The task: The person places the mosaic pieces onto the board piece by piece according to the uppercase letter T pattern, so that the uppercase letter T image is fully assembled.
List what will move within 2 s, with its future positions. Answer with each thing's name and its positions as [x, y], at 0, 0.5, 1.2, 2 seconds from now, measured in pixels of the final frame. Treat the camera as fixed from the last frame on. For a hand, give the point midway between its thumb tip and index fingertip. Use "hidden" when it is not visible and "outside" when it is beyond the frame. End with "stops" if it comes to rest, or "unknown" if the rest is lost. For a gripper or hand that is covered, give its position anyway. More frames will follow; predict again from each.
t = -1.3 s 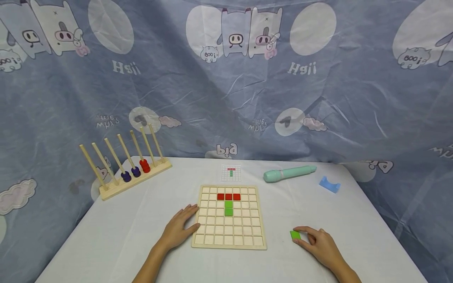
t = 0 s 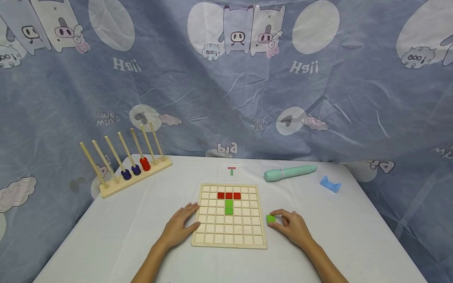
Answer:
green square mosaic tile: [271, 219] [240, 214] [229, 217] [229, 218]
right hand: [275, 220] [244, 216] [233, 218] [233, 220]

